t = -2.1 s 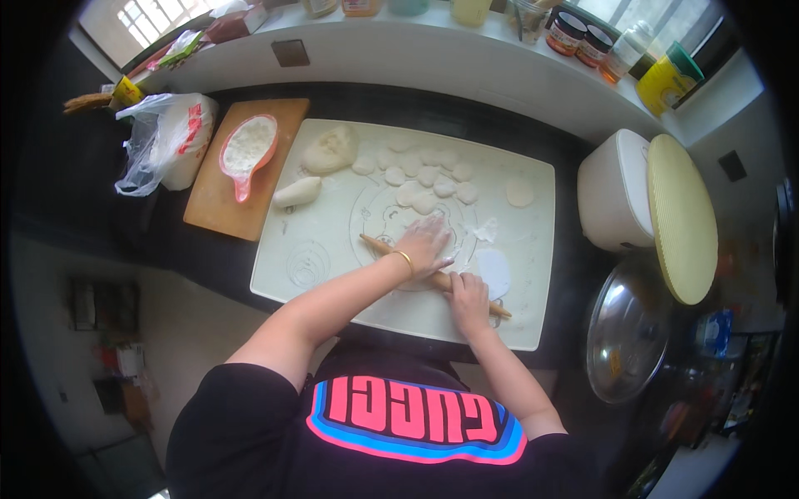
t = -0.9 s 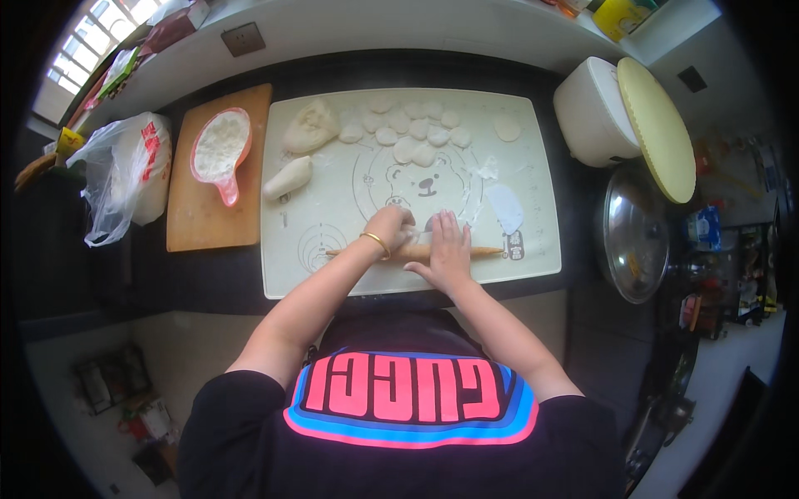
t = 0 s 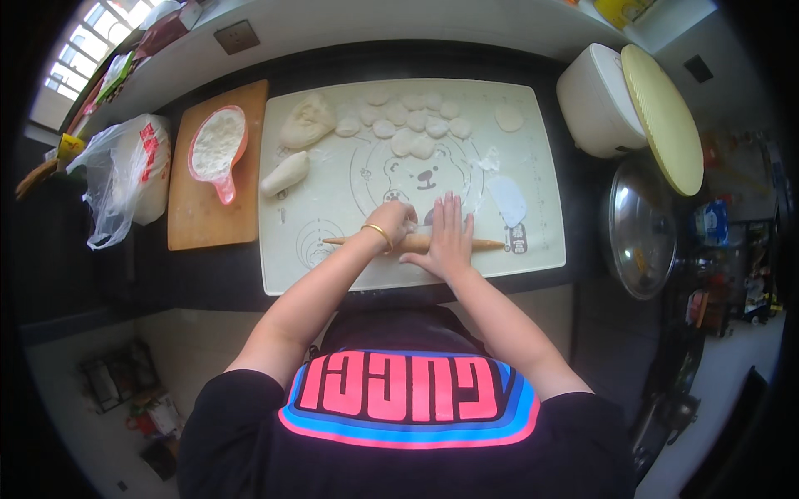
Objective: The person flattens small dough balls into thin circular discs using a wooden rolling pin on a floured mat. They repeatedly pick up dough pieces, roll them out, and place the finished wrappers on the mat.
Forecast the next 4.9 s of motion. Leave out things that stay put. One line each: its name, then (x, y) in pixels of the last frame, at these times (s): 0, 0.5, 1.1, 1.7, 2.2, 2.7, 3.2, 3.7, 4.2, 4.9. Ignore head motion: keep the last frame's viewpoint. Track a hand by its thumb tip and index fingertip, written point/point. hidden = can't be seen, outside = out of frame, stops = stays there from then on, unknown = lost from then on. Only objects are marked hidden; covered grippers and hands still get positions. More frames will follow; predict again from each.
wooden rolling pin: (415, 243) (415, 252) (414, 256) (413, 264) (412, 248) (412, 239) (413, 261) (412, 243) (412, 247) (413, 240)
right hand: (402, 259)/(443, 199) (400, 274)/(442, 210) (399, 285)/(442, 223) (399, 299)/(442, 236) (398, 264)/(443, 202) (399, 237)/(443, 182) (402, 283)/(445, 224) (399, 257)/(446, 194) (398, 260)/(445, 201) (398, 246)/(446, 189)

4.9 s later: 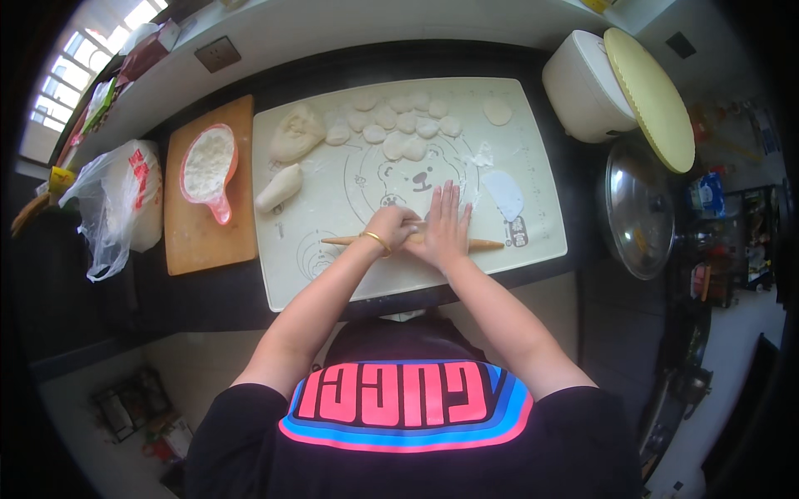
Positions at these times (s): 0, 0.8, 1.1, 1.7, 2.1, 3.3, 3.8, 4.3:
wooden rolling pin: (413, 242) (412, 247) (412, 255) (413, 264) (410, 248) (410, 249) (416, 274) (412, 246)
right hand: (399, 249)/(442, 188) (400, 264)/(440, 201) (397, 271)/(439, 206) (402, 294)/(440, 228) (396, 262)/(438, 198) (396, 256)/(436, 190) (415, 286)/(448, 235) (406, 252)/(442, 194)

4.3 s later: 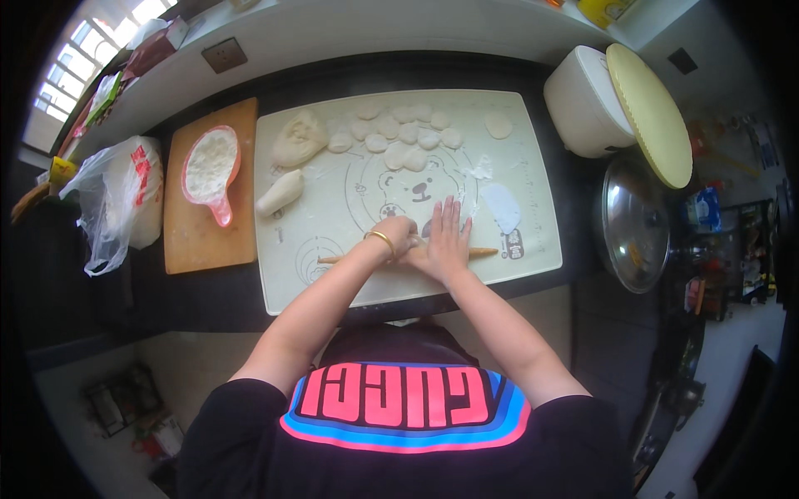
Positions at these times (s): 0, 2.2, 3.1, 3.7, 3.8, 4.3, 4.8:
wooden rolling pin: (409, 256) (402, 251) (398, 240) (394, 234) (399, 237) (410, 261) (403, 249)
small dough disc: (415, 242) (401, 224) (387, 212) stops
left hand: (413, 242)/(409, 237) (399, 224)/(401, 213) (360, 238)/(352, 227) (369, 235)/(352, 208) (376, 217)/(363, 196) (375, 249)/(360, 220) (370, 215)/(360, 181)
right hand: (403, 261)/(441, 205) (416, 229)/(421, 219) (421, 250)/(420, 230) (423, 243)/(420, 221) (428, 240)/(424, 226) (441, 266)/(437, 241) (417, 258)/(435, 216)

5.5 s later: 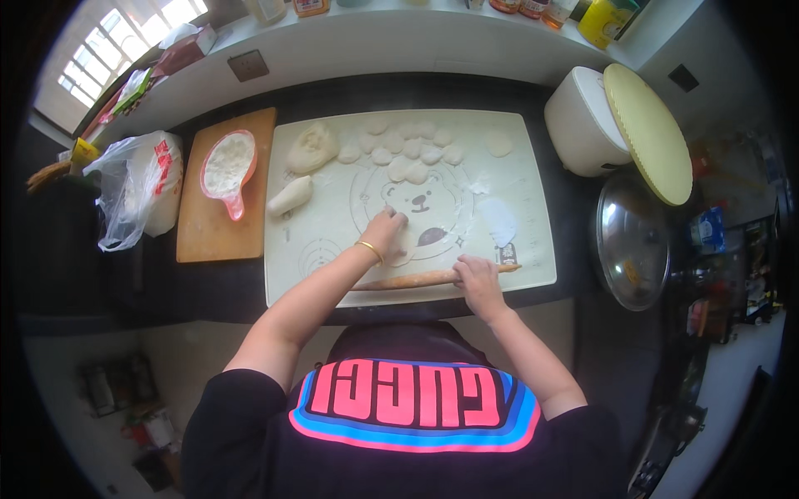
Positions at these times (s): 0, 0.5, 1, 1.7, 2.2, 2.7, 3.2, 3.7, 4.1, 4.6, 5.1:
wooden rolling pin: (427, 278) (420, 256) (431, 238) (428, 238) (454, 274) (445, 235) (397, 260) (392, 240) (392, 242) (407, 266) (404, 243)
small dough disc: (398, 243) (402, 234) (455, 217) (516, 172) stops
small dough disc: (417, 172) (417, 172) (417, 172) (415, 174) hidden hidden hidden (393, 255) (393, 255) (403, 243) (399, 253)
left hand: (401, 246)/(402, 222) (401, 226)/(402, 221) (445, 210)/(443, 206) (417, 188)/(417, 173) (419, 255)/(423, 220) (402, 290)/(405, 251) (369, 257)/(356, 220) (355, 238)/(335, 206) (352, 237)/(328, 210) (399, 249)/(401, 230) (372, 254)/(348, 225)
right hand: (457, 282)/(455, 266) (444, 254)/(447, 233) (459, 204)/(458, 205) (448, 249)/(448, 230) (482, 278)/(478, 262) (481, 268)/(488, 256) (426, 269)/(432, 245) (418, 240)/(436, 205) (428, 243)/(440, 208) (454, 265)/(452, 256) (438, 233)/(441, 198)

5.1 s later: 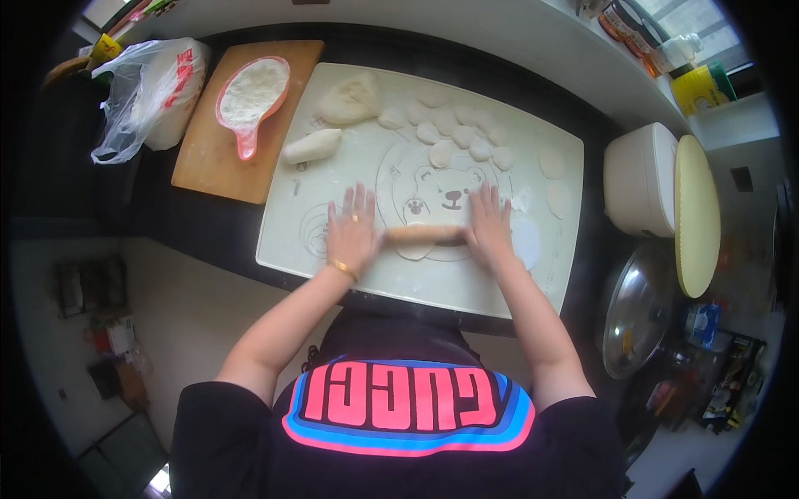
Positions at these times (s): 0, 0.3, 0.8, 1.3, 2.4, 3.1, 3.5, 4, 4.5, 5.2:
wooden rolling pin: (422, 235) (415, 229) (411, 224) (413, 255) (424, 238) (419, 253) (418, 269) (420, 242) (420, 276) (448, 276)
small dough disc: (415, 243) (415, 243) (415, 243) (416, 232) (423, 235) (423, 235) (414, 243) (410, 239) (412, 245) (536, 182)
left hand: (383, 233)/(367, 194) (372, 225)/(348, 188) (360, 223)/(333, 193) (411, 230)/(411, 211) (381, 217)/(371, 178) (392, 226)/(397, 192) (409, 243)/(409, 216) (386, 216)/(385, 180) (407, 241)/(411, 223) (498, 166)/(507, 153)
right hand: (459, 232)/(474, 196) (445, 229)/(462, 184) (454, 223)/(463, 184) (468, 266)/(469, 254) (462, 247)/(488, 217) (451, 283)/(463, 270) (453, 298)/(462, 289) (453, 264)/(472, 244) (454, 297)/(460, 285) (487, 303)/(495, 290)

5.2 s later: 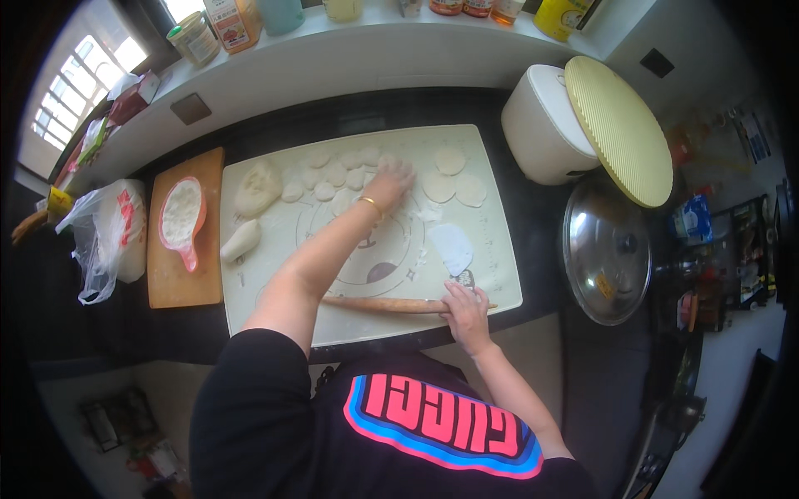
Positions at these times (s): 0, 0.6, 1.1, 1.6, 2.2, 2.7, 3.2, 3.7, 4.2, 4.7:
wooden rolling pin: (397, 306) (400, 309) (374, 311) (353, 265) (349, 273) (362, 302) (351, 286) (348, 282) (350, 263) (352, 262)
small dough disc: (402, 175) hidden hidden (345, 274) (345, 274) (350, 284) (346, 278) stops
left hand: (407, 189)/(411, 173) (384, 277)/(396, 244) (344, 299)/(351, 264) (325, 278)/(304, 244) (319, 295)/(294, 262) (337, 283)/(334, 271) (315, 284)/(294, 252) (304, 279)/(284, 252) (313, 269)/(289, 239) (308, 263)/(289, 233)
right hand: (445, 315)/(445, 301) (455, 314)/(455, 300) (429, 307)/(424, 293) (390, 264)/(391, 237) (376, 270)/(382, 234) (395, 303)/(394, 289) (378, 286)/(389, 251) (363, 277)/(378, 237) (378, 259)/(389, 221) (381, 251)/(395, 217)

